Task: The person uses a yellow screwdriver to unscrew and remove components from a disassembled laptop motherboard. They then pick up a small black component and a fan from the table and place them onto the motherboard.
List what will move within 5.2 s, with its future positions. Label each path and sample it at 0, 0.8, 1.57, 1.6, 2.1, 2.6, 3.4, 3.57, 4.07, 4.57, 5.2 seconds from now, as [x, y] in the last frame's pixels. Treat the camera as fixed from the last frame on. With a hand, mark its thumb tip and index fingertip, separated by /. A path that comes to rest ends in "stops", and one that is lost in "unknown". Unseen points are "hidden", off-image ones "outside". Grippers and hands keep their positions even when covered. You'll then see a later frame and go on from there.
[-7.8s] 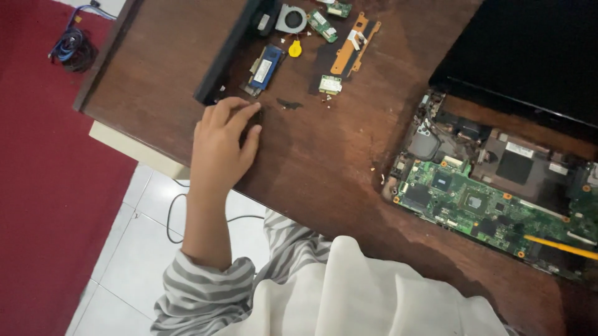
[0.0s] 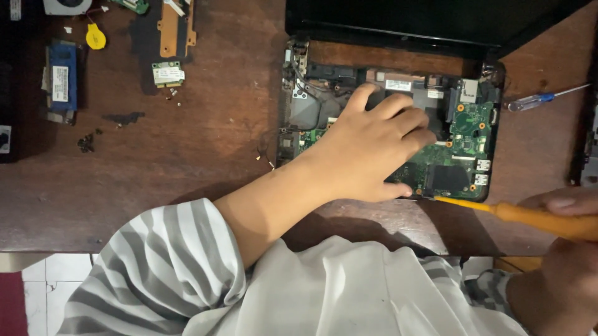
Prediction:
right hand: [583, 198]/[542, 214] [580, 264]/[561, 227] [555, 218]/[542, 208] [564, 210]/[542, 200] [536, 241]/[541, 214] [574, 222]/[567, 196] [545, 233]/[542, 213] [562, 245]/[547, 225] [458, 185]/[457, 163] [580, 219]/[574, 203] [556, 248]/[556, 212]

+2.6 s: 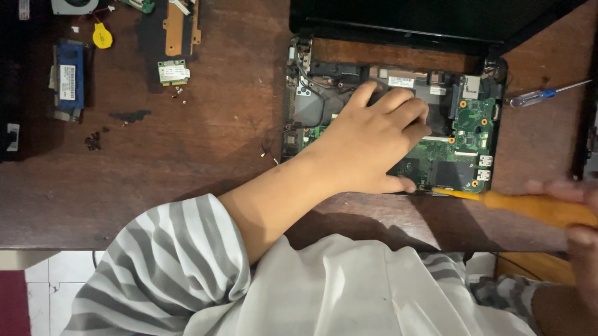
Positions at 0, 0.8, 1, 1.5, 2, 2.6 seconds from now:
right hand: [571, 217]/[564, 191] [544, 230]/[540, 210] [557, 238]/[543, 219] [456, 182]/[455, 160] [578, 215]/[572, 199] [554, 244]/[554, 208]

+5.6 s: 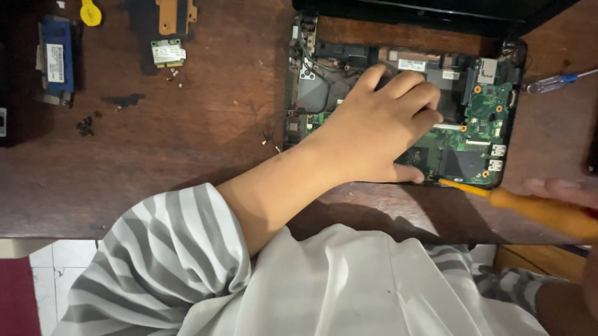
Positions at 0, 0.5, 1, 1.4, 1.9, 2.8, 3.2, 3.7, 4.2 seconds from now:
yellow screwdriver with red cap: hidden [522, 198] [515, 198] [513, 204] [491, 207] [513, 169] [519, 158] [523, 122] [523, 122]
left hand: [417, 178]/[428, 116] [415, 178]/[429, 114] [415, 175]/[427, 114] [415, 176]/[427, 115] [414, 175]/[426, 118] [413, 192]/[436, 126] [324, 114]/[321, 60] [318, 120]/[319, 73] [295, 111]/[302, 85]

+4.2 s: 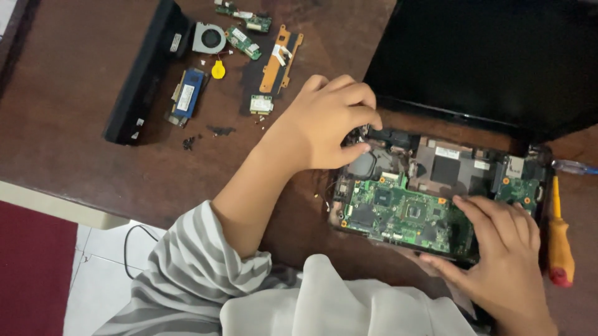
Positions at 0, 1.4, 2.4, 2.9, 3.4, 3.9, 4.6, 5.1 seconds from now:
yellow coin-cell battery with lead: [219, 71] [219, 71] [219, 71] [219, 71] [219, 71] [223, 53] [230, 27] [509, 55]
left hand: [364, 146]/[374, 128] [403, 196]/[406, 174] [402, 98]/[403, 77] [392, 121]/[392, 108] [385, 135]/[372, 128] [251, 21]/outside [230, 39]/[228, 49] [459, 65]/[458, 72]
right hand: [424, 255]/[458, 199] [531, 192]/[540, 172] [543, 133]/[542, 118] [541, 143]/[532, 125] [536, 138]/[538, 125] [534, 142]/[536, 130] [531, 135]/[534, 125] [548, 136]/[549, 119]

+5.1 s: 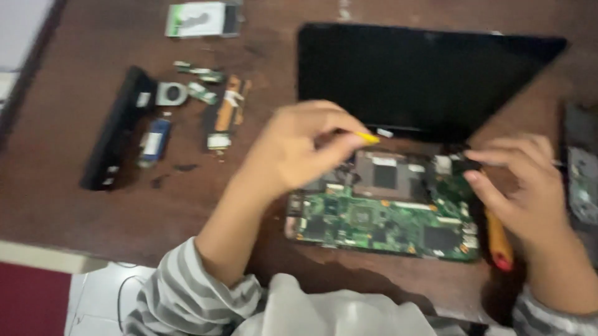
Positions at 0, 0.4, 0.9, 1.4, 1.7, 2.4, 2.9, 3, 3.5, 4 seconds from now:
yellow coin-cell battery with lead: [369, 138] [449, 196] [465, 176] [455, 174] [452, 175] [446, 173] [444, 171] [445, 173] [443, 172] [443, 179]
left hand: [356, 136]/[362, 137] [440, 192]/[447, 192] [424, 191]/[421, 190] [417, 216]/[428, 190] [417, 215]/[422, 195] [412, 215]/[419, 192] [414, 178]/[434, 192] [414, 182]/[436, 192] [414, 179]/[439, 190] [419, 182]/[439, 166]
right hand: [474, 172]/[472, 157] [461, 211]/[460, 201] [458, 192]/[470, 195] [450, 197]/[452, 192] [448, 198]/[449, 193] [440, 199]/[454, 184] [472, 160]/[496, 166] [467, 161]/[481, 163] [460, 174]/[454, 166] [448, 188]/[451, 171]

